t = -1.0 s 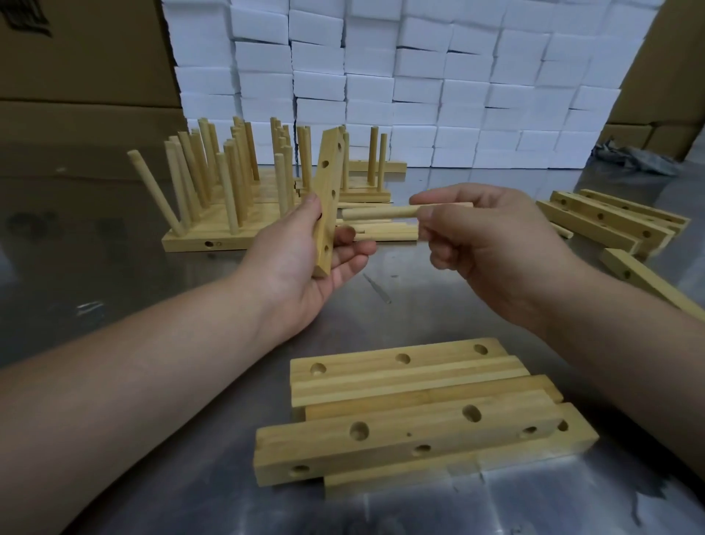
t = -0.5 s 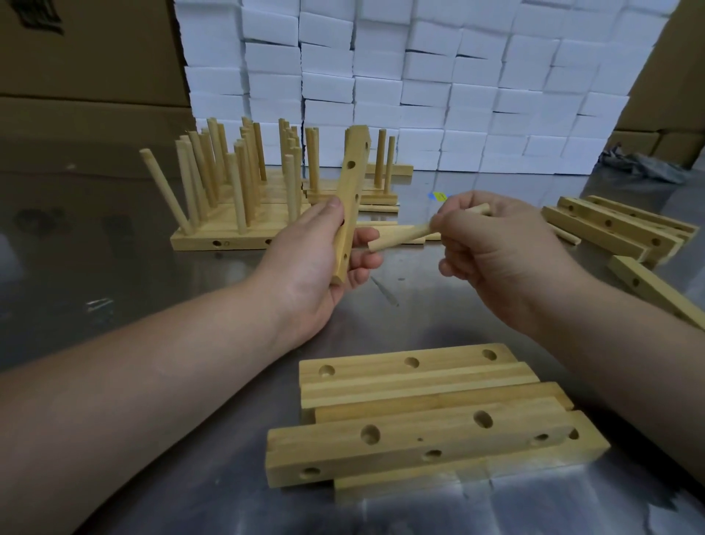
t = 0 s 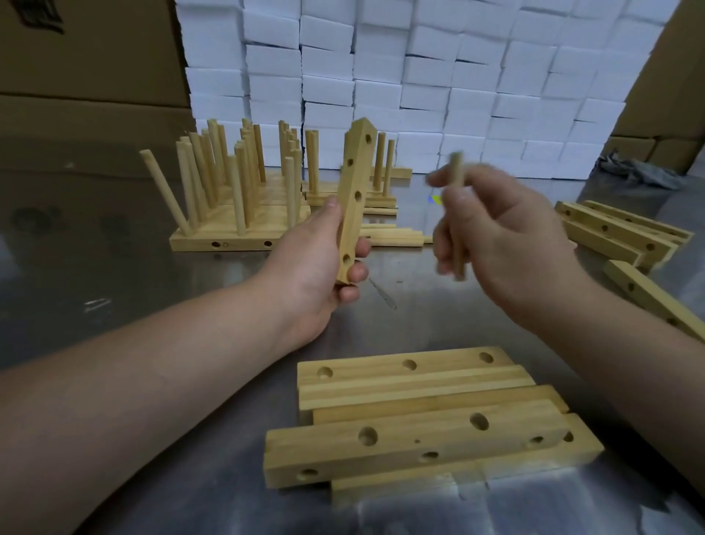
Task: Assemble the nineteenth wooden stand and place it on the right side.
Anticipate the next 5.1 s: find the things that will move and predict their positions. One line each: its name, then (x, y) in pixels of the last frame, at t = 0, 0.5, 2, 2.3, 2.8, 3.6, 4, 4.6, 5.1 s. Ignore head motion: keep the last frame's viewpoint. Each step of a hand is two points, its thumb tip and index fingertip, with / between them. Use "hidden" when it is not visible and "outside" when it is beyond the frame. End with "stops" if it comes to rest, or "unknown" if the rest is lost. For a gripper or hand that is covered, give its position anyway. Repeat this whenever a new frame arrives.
wooden bar with holes: (355, 202) (353, 206) (373, 187) (360, 189) (326, 202) (343, 217) (344, 222) (351, 221) (352, 222)
pale wooden dowel: (458, 217) (397, 257) (402, 258) (403, 254) (372, 268) (381, 282) (383, 283) (390, 291) (396, 292)
left hand: (335, 196)/(364, 208) (350, 210)/(371, 225) (360, 195)/(381, 231) (345, 200)/(369, 224) (310, 212)/(335, 234) (328, 208)/(356, 217) (330, 211)/(364, 203) (340, 210)/(353, 185) (344, 210)/(366, 184)
right hand: (434, 185)/(419, 184) (383, 253)/(382, 246) (386, 247)/(380, 263) (411, 200)/(387, 244) (401, 236)/(396, 225) (408, 205)/(393, 218) (417, 214)/(391, 217) (396, 237)/(383, 232) (395, 232)/(397, 230)

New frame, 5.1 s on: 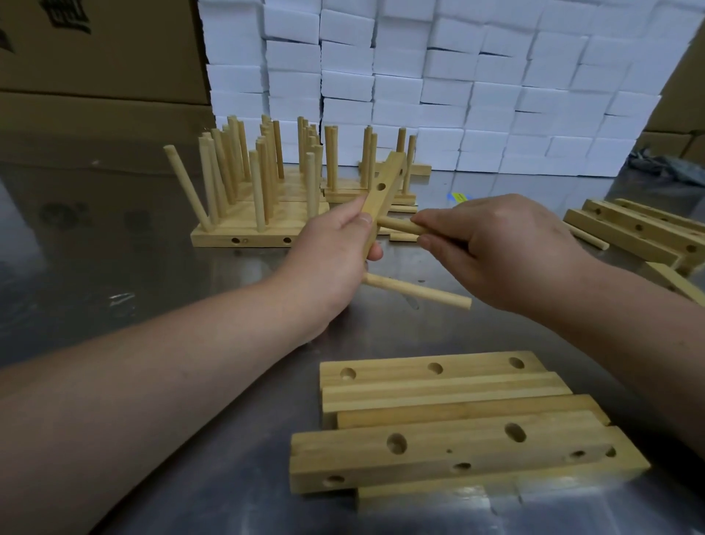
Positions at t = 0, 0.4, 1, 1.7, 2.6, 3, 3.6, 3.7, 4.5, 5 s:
wooden bar with holes: (373, 218) (377, 219) (356, 212) (373, 224) (377, 226) (374, 227) (378, 233) (377, 234) (364, 259) (375, 257)
pale wooden dowel: (418, 291) (415, 298) (403, 272) (407, 302) (405, 304) (405, 311) (398, 320) (398, 318) (315, 190) (328, 209)
tan wooden dowel: (425, 231) (427, 236) (414, 219) (430, 252) (431, 255) (432, 259) (434, 270) (433, 268) (379, 192) (380, 207)
darker wooden dowel: hidden hidden hidden (450, 217) (449, 211) (448, 209) (456, 216) (454, 217) (442, 198) (440, 208)
left hand: (366, 206)/(388, 179) (372, 207)/(404, 199) (345, 202)/(361, 187) (368, 212)/(384, 184) (378, 212)/(391, 190) (377, 214)/(400, 220) (387, 221)/(406, 231) (387, 220)/(404, 233) (321, 229)/(337, 253) (333, 255)/(312, 253)
right hand: (419, 229)/(420, 227) (413, 231)/(412, 240) (456, 156)/(409, 205) (465, 205)/(447, 215) (455, 207)/(439, 212) (442, 206)/(435, 206) (451, 199)/(437, 216) (447, 197)/(433, 215) (419, 261)/(416, 252) (426, 248)/(420, 245)

